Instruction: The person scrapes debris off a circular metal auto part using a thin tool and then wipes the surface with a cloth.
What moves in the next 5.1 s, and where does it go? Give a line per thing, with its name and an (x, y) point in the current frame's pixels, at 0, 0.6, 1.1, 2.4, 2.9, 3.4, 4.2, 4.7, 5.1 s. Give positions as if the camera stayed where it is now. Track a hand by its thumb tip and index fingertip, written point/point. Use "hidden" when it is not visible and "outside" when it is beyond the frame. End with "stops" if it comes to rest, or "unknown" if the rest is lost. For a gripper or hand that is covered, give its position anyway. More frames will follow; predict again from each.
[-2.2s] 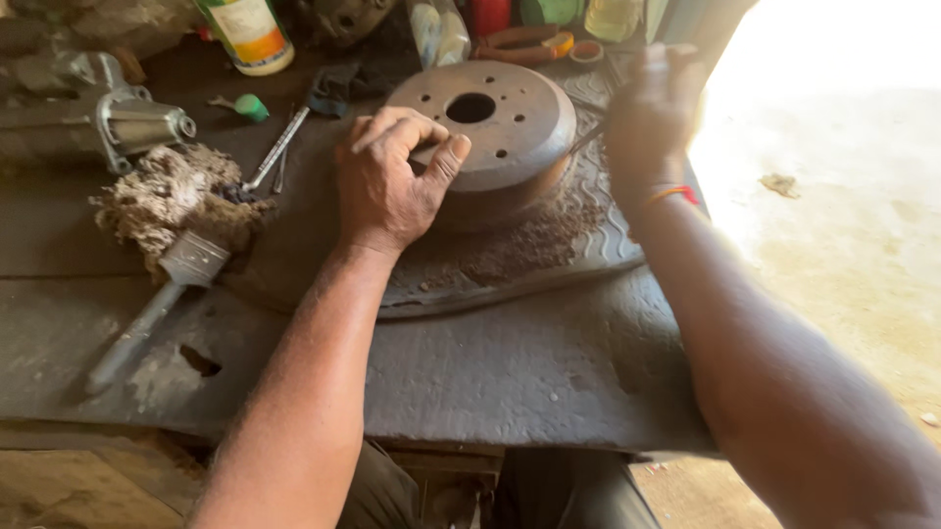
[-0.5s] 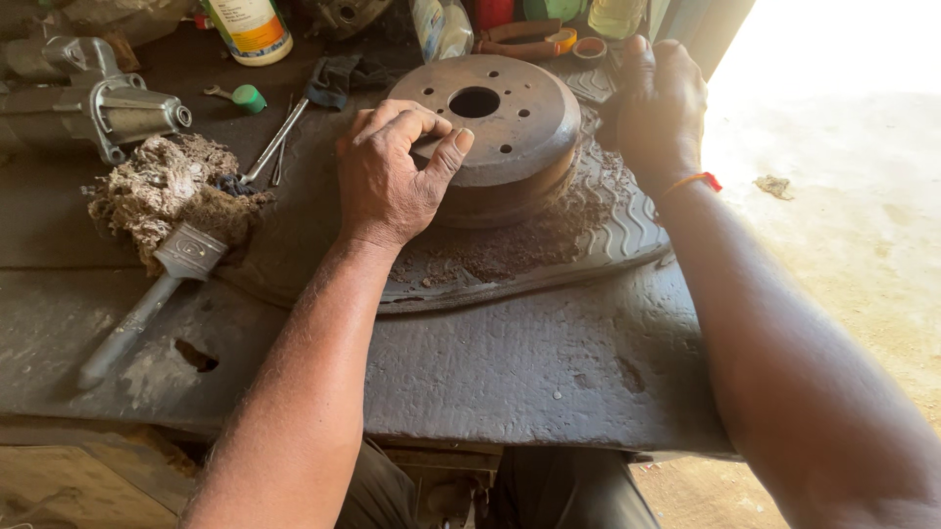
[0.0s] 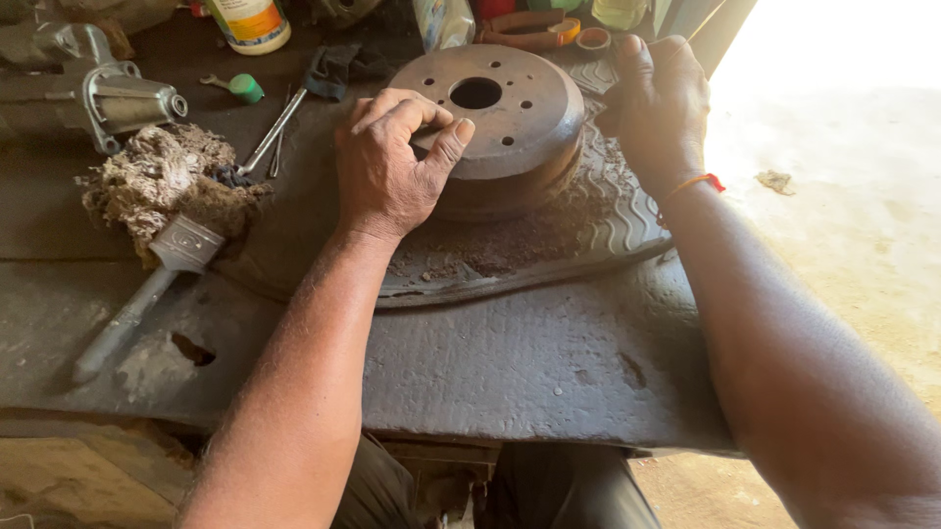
long thin metal blade: (697, 29) (705, 31) (574, 34) (673, 40) (688, 42) (685, 43) (696, 34) (672, 37) (684, 52)
right hand: (631, 43)/(632, 76) (640, 35)/(641, 74) (522, 93)/(538, 139) (626, 50)/(612, 78) (632, 49)/(616, 71) (632, 47)/(616, 62) (632, 36)/(612, 66) (596, 65)/(593, 96) (604, 49)/(598, 88)

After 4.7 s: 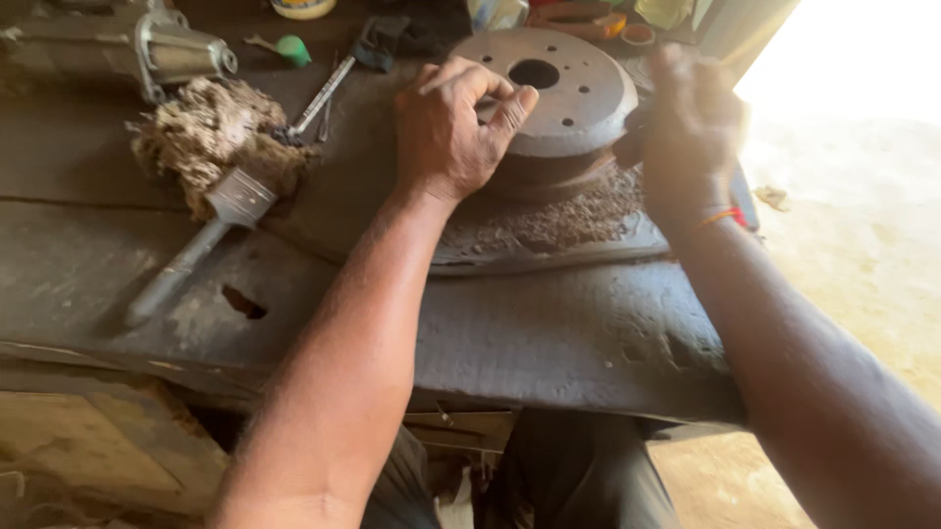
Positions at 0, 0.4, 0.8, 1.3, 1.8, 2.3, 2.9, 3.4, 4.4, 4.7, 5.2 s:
long thin metal blade: (738, 44) (753, 58) (741, 58) (752, 59) (793, 62) (741, 67) (815, 64) (819, 64) (829, 81) (857, 73) (837, 72)
right hand: (663, 64)/(648, 95) (679, 47)/(660, 86) (674, 62)/(655, 73) (698, 49)/(674, 83) (741, 40)/(706, 76) (691, 68)/(673, 100) (759, 52)/(727, 75) (752, 50)/(713, 76) (721, 70)/(707, 76) (728, 68)/(716, 69) (720, 60)/(706, 63)

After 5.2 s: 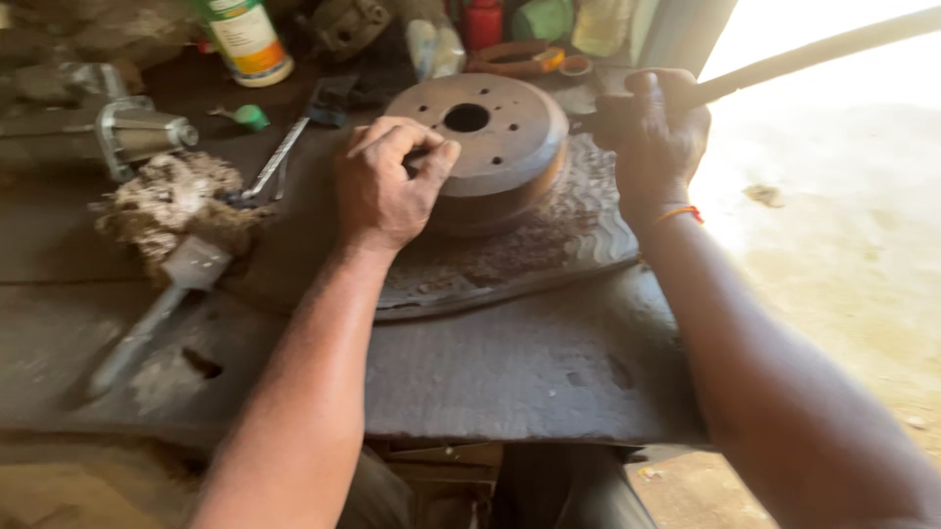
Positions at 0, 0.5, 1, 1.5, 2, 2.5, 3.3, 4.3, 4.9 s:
long thin metal blade: (757, 72) (753, 75) (732, 76) (710, 71) (629, 98) (693, 79) (656, 87) (642, 83) (615, 90)
right hand: (644, 75)/(634, 79) (627, 81)/(627, 80) (613, 83)/(603, 86) (603, 111)/(593, 121) (572, 133)/(561, 154) (621, 103)/(610, 110) (597, 117)/(584, 125) (593, 113)/(588, 115) (562, 116)/(561, 118)

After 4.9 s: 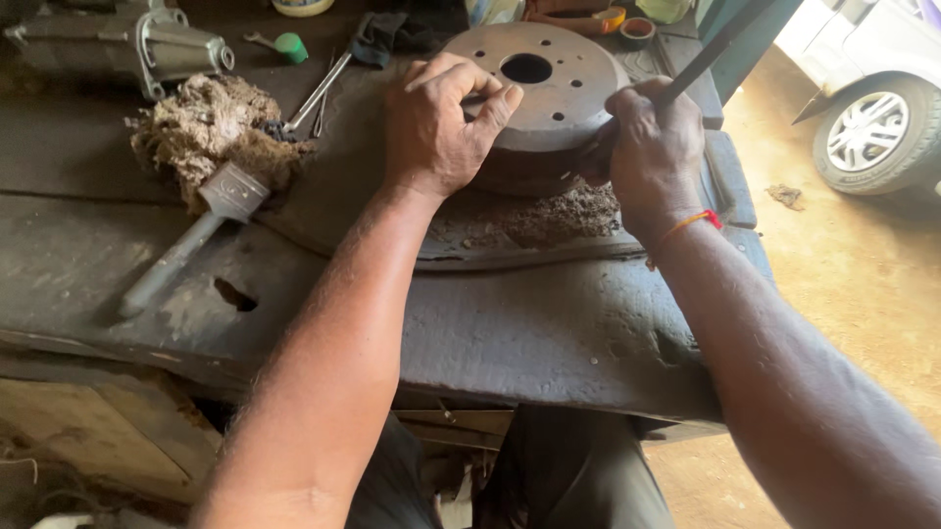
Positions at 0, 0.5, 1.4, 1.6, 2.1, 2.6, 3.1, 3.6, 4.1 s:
rusty metal brake drum: (531, 101) (514, 108) (498, 125) (509, 112) (520, 105) (524, 101) stops
long thin metal blade: (701, 63) (777, 77) (770, 76) (768, 69) (744, 66) (741, 65) (735, 55) (732, 58) (707, 78)
left hand: (519, 89)/(492, 98) (525, 104)/(514, 85) (509, 45)/(484, 31) (491, 55)/(468, 30) (491, 60)/(470, 52) (493, 63)/(476, 64) (496, 59)/(476, 64) (497, 58)/(479, 63) (499, 64)/(481, 70)
right hand: (639, 86)/(635, 88) (709, 79)/(702, 79) (713, 57)/(689, 71) (693, 55)/(678, 65) (682, 72)/(665, 90) (683, 67)/(667, 86) (670, 73)/(671, 84) (660, 89)/(672, 92) (662, 79)/(663, 97)

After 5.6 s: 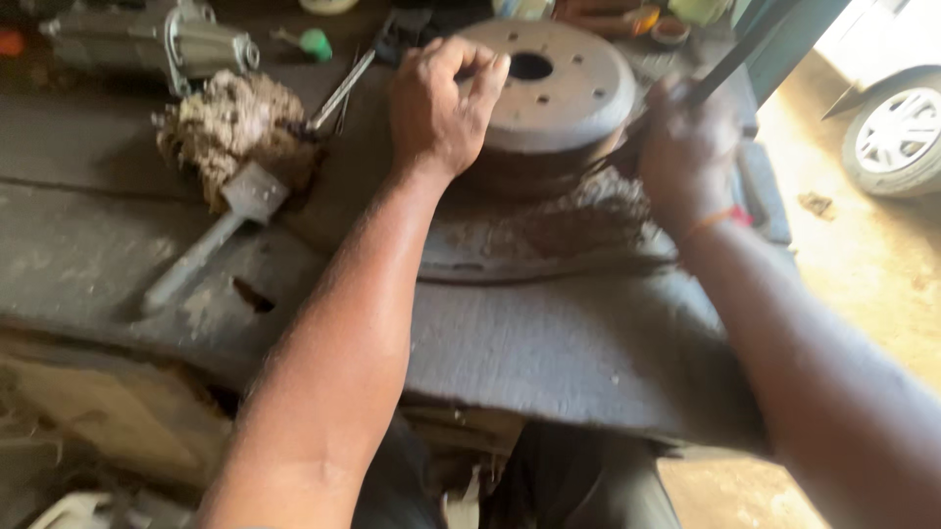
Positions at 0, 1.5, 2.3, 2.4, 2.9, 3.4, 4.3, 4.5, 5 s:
long thin metal blade: (720, 73) (802, 72) (813, 95) (824, 86) (811, 67) (810, 66) (801, 71) (796, 73) (783, 72)
right hand: (684, 84)/(675, 88) (721, 72)/(703, 71) (678, 95)/(668, 89) (690, 82)/(682, 76) (699, 86)/(684, 82) (688, 87)/(682, 87) (679, 101)/(677, 91) (699, 88)/(701, 84) (692, 94)/(675, 91)

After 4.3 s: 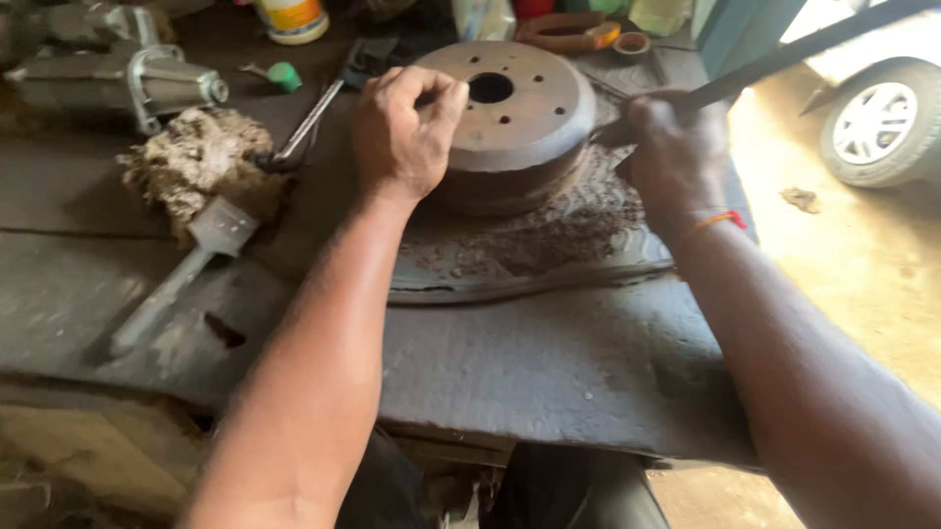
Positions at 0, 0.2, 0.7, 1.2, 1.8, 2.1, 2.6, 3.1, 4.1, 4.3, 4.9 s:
long thin metal blade: (750, 73) (746, 75) (733, 75) (722, 79) (728, 73) (718, 78) (715, 75) (718, 75) (757, 77) (764, 66) (769, 87)
right hand: (636, 108)/(635, 98) (654, 94)/(657, 90) (648, 101)/(633, 99) (655, 103)/(637, 102) (649, 93)/(638, 94) (655, 98)/(637, 104) (649, 106)/(632, 109) (652, 98)/(638, 108) (653, 93)/(646, 94) (655, 79)/(662, 89) (638, 104)/(630, 96)

